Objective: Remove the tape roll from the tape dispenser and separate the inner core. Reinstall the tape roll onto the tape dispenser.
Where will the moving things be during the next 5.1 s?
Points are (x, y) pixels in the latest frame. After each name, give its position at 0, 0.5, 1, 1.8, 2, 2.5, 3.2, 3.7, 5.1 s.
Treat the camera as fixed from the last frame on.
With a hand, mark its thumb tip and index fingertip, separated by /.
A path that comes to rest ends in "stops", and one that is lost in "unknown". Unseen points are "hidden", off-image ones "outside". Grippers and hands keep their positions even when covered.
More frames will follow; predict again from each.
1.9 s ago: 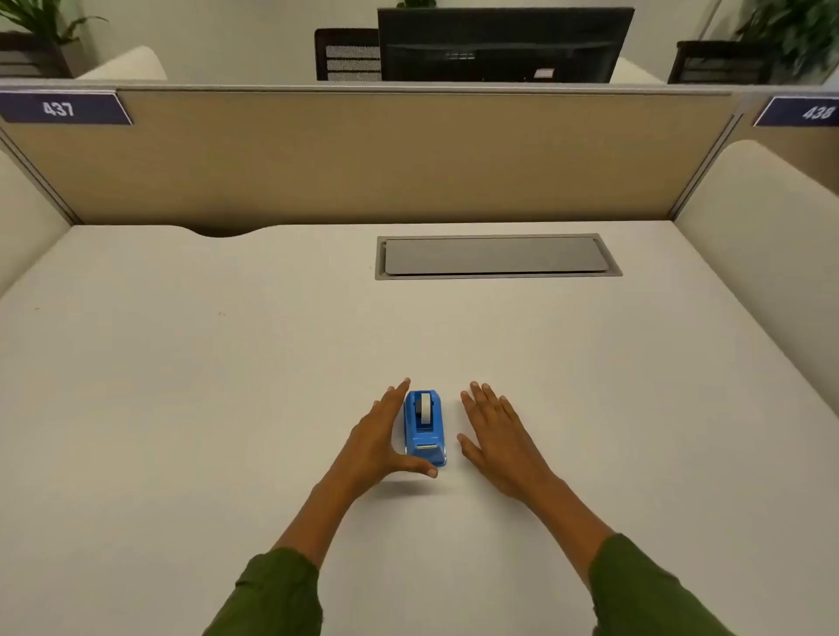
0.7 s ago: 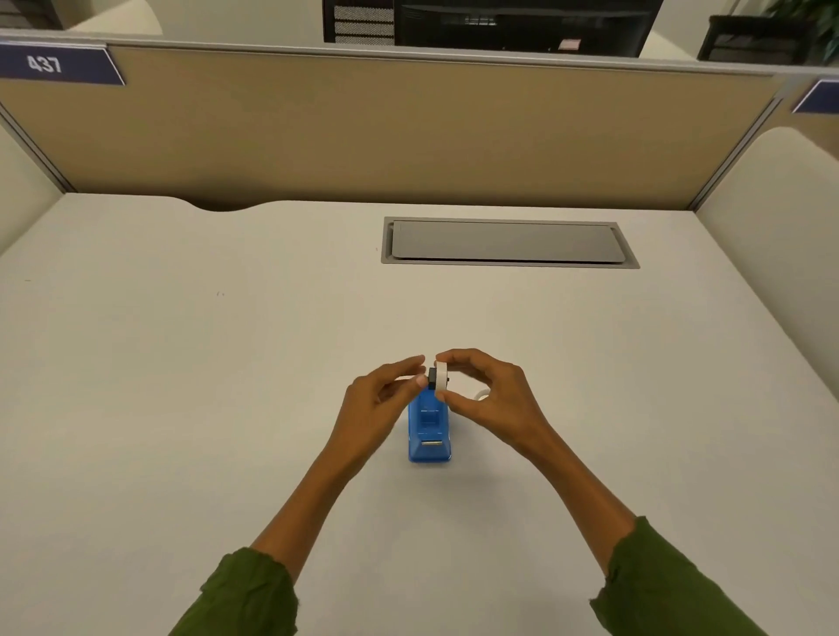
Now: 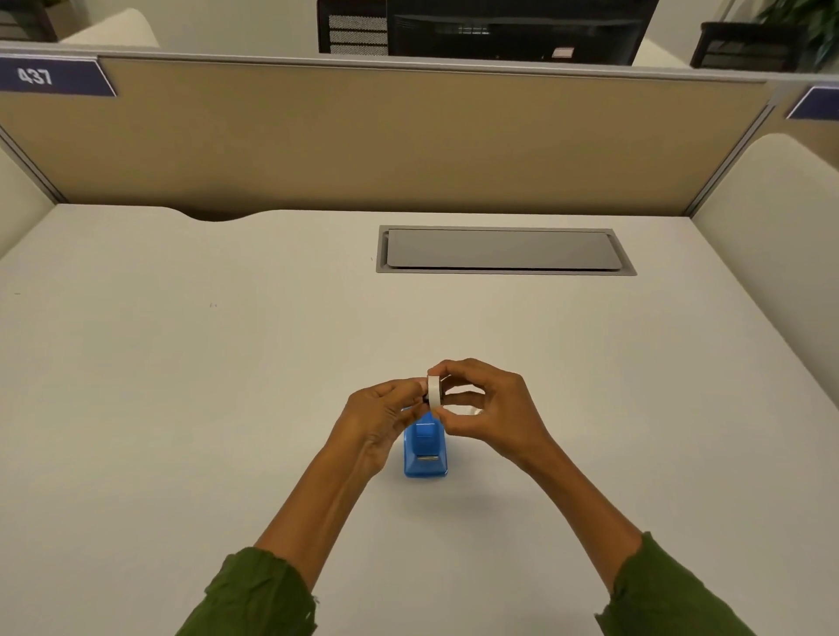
small white tape roll: (434, 392) (447, 351) (434, 362) stops
black plastic dispenser core: (426, 395) (412, 384) (411, 384) (453, 415) (452, 416) (454, 431) (418, 410) stops
larger clear tape roll: (482, 410) (482, 410) (482, 410) (468, 412) (464, 416) (447, 433) (425, 410) stops
left hand: (423, 385)/(427, 387) (404, 392)/(407, 376) (413, 399)/(410, 376) (445, 420)/(443, 402) (444, 420)/(444, 406) (441, 437)/(443, 421) (416, 414)/(407, 395) (412, 419)/(401, 397) (427, 423)/(417, 384)
right hand: (437, 416)/(430, 376) (442, 364)/(446, 329) (465, 390)/(469, 358) (465, 439)/(463, 389) (461, 445)/(460, 394) (449, 457)/(441, 408) (418, 427)/(424, 387) (420, 428)/(423, 389) (426, 402)/(427, 392)

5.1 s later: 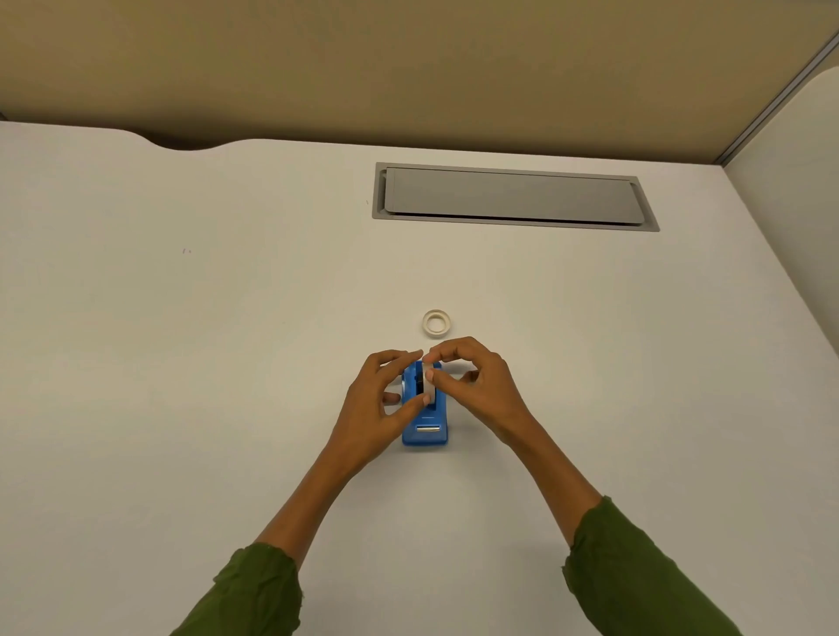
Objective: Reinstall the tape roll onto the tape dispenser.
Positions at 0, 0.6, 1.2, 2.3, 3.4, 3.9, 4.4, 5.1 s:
left hand: (428, 391)/(418, 348) (428, 394)/(418, 357) (428, 393)/(420, 357) (429, 396)/(418, 359) (433, 436)/(408, 346) stops
right hand: (427, 369)/(429, 358) (430, 382)/(432, 362) (435, 357)/(435, 356) (429, 370)/(430, 358) (431, 385)/(435, 377) (432, 393)/(436, 396) (428, 410)/(435, 413) (431, 429)/(440, 427)

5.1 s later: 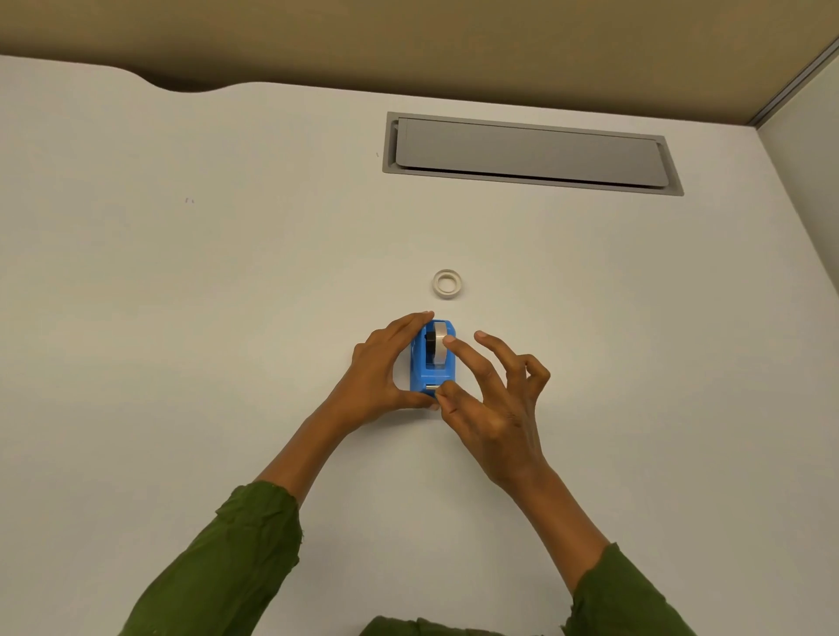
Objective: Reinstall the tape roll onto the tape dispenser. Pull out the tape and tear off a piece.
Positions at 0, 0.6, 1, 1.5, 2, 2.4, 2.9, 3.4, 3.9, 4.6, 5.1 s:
left hand: (443, 396)/(427, 315) (443, 396)/(426, 314) (447, 398)/(428, 313) (448, 405)/(423, 312) (429, 370)/(426, 358) (434, 369)/(434, 357) (438, 370)/(436, 362) (437, 367)/(439, 365) (429, 363)/(433, 356) (424, 385)/(433, 404) (430, 382)/(439, 397)
right hand: (441, 386)/(449, 385) (443, 390)/(445, 397) (452, 399)/(454, 400) (478, 384)/(477, 365) (464, 369)/(454, 354) (466, 374)/(454, 358) (457, 376)/(447, 363) (445, 374)/(447, 371) (442, 368)/(444, 366) (447, 387)/(454, 383) (444, 389)/(449, 379)

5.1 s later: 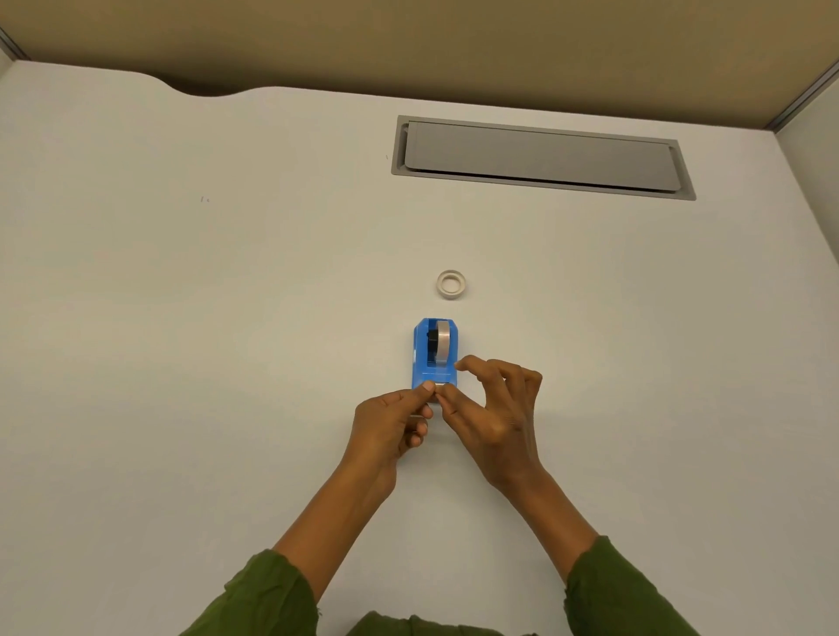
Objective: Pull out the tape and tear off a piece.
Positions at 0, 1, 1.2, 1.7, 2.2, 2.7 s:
left hand: (429, 380)/(437, 395) (415, 363)/(410, 394) (434, 367)/(419, 394) (432, 379)/(417, 372) (430, 380)/(420, 367) (430, 387)/(423, 360)
right hand: (442, 387)/(448, 378) (459, 377)/(447, 400) (442, 368)/(432, 395) (438, 387)/(436, 390) (441, 390)/(440, 387) (447, 395)/(446, 397)

